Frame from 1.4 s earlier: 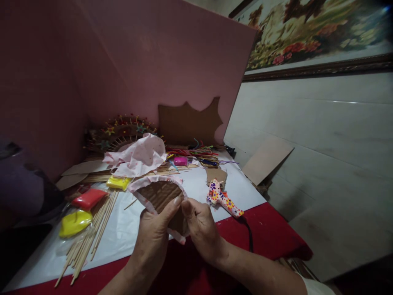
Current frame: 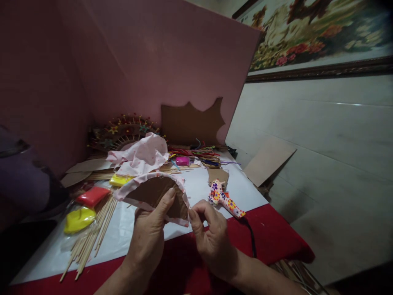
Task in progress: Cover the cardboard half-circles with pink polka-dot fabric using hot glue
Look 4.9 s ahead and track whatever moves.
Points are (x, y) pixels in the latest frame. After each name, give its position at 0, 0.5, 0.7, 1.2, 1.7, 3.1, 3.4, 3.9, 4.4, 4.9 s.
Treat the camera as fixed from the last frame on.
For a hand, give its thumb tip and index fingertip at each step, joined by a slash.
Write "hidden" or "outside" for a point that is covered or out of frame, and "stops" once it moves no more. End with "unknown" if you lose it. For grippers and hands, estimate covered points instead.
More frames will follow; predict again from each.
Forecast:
right hand: (193, 214)/(190, 222) (191, 211)/(192, 210) (191, 215)/(190, 220) (195, 210)/(193, 217) (191, 217)/(188, 217) (191, 206)/(190, 210) (197, 204)/(194, 212) (189, 202)/(187, 222) (186, 208)/(186, 231) (188, 202)/(188, 227)

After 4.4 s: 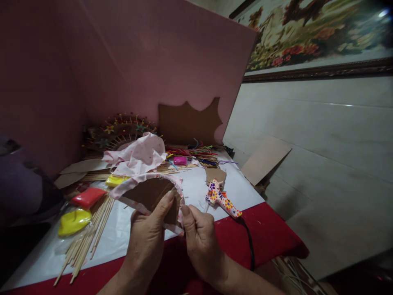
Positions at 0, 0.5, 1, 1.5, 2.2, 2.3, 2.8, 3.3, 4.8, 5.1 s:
fabric-covered cardboard half-circle: (150, 199) (152, 199) (149, 197) (149, 196) (161, 190) stops
left hand: (176, 193)/(171, 187) (175, 193)/(171, 187) (174, 190)/(168, 189) (168, 189)/(166, 187) (186, 205)/(184, 203) (184, 204)/(181, 203) (187, 205)/(184, 204) (189, 207)/(185, 207) (188, 205)/(184, 207) (190, 206)/(188, 204)
right hand: (183, 208)/(184, 231) (186, 202)/(185, 227) (192, 197)/(183, 225) (190, 206)/(177, 227) (200, 199)/(194, 214) (201, 206)/(194, 215) (199, 216)/(195, 221) (198, 212)/(196, 221) (193, 209)/(197, 222) (195, 208)/(198, 222)

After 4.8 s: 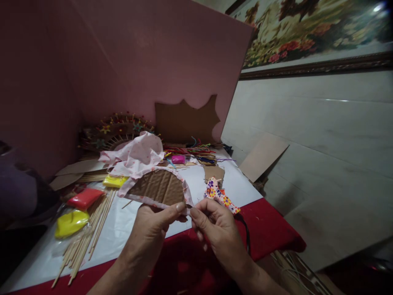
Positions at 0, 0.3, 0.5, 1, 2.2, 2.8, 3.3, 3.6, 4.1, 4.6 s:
floral hot glue gun: (218, 194) (218, 194) (218, 194) (218, 194) (218, 194) (220, 189) (237, 219) (234, 214) (220, 190) (218, 193)
left hand: (185, 203)/(182, 205) (187, 204)/(185, 202) (190, 210)/(189, 206) (183, 201)/(182, 205) (181, 200)/(179, 204) (176, 198)/(176, 199) stops
right hand: (191, 207)/(195, 220) (193, 206)/(196, 219) (193, 209)/(195, 221) (188, 203)/(193, 216) (186, 206)/(189, 205) (221, 193)/(218, 185) (229, 232)/(222, 222) (232, 231)/(216, 230) (221, 199)/(219, 183) (219, 176)/(218, 186)

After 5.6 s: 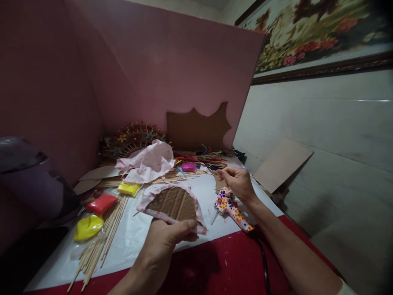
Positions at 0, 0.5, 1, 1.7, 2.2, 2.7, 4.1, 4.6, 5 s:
fabric-covered cardboard half-circle: (173, 206) (190, 219) (196, 226) (177, 207) (178, 207) (175, 206) (164, 202) (166, 204) (170, 200)
left hand: (198, 221)/(198, 219) (211, 244)/(212, 235) (218, 256)/(217, 245) (201, 224)/(199, 212) (202, 225)/(198, 210) (200, 222)/(199, 222) (188, 211)/(190, 216) (191, 211)/(192, 215) (186, 206)/(181, 208)
right hand: (217, 170)/(218, 177) (210, 181)/(211, 182) (210, 182)/(209, 184) (216, 172)/(216, 182) (217, 168)/(213, 175) (194, 148)/(199, 160) (190, 216)/(199, 220) (192, 215)/(198, 223) (194, 211)/(200, 220)

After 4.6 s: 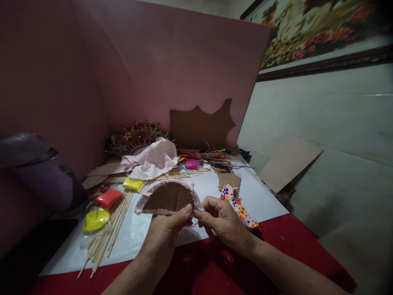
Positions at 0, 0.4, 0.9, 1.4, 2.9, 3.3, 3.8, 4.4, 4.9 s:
fabric-covered cardboard half-circle: (169, 198) (173, 195) (185, 189) (173, 196) (183, 200) (190, 190) (195, 179) (193, 181) (180, 196)
left hand: (193, 205)/(195, 210) (188, 200)/(183, 203) (182, 193)/(187, 190) (181, 195)/(177, 182) (191, 201)/(194, 196) (181, 190)/(195, 189) (180, 193)/(181, 195) (181, 198)/(183, 212) (192, 198)/(199, 202)
right hand: (194, 210)/(201, 218) (197, 206)/(203, 215) (213, 199)/(206, 201) (215, 200)/(203, 187) (201, 203)/(205, 215) (205, 195)/(208, 206) (210, 193)/(213, 202) (210, 193)/(213, 203) (207, 212)/(197, 209)

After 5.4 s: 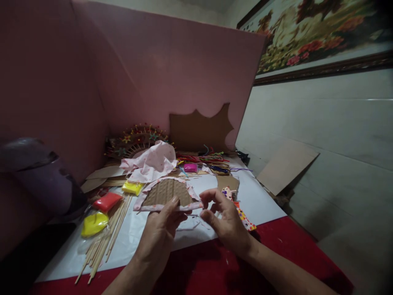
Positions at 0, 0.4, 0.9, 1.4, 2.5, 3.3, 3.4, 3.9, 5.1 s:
crumpled pink polka-dot fabric: (152, 161) (152, 161) (152, 161) (152, 161) (164, 152) (164, 155) (165, 153) stops
left hand: (181, 198)/(183, 206) (185, 199)/(190, 206) (192, 205)/(190, 209) (183, 201)/(183, 205) (179, 207)/(180, 210) (177, 202)/(178, 207) (178, 202)/(178, 207) (183, 201)/(181, 205) (191, 207)/(191, 210)
right hand: (200, 208)/(201, 202) (196, 208)/(202, 214) (196, 208)/(201, 217) (208, 186)/(201, 196) (166, 154)/(167, 149) (167, 153)/(161, 153) (168, 151)/(163, 151) (202, 189)/(197, 209) (195, 209)/(198, 217)

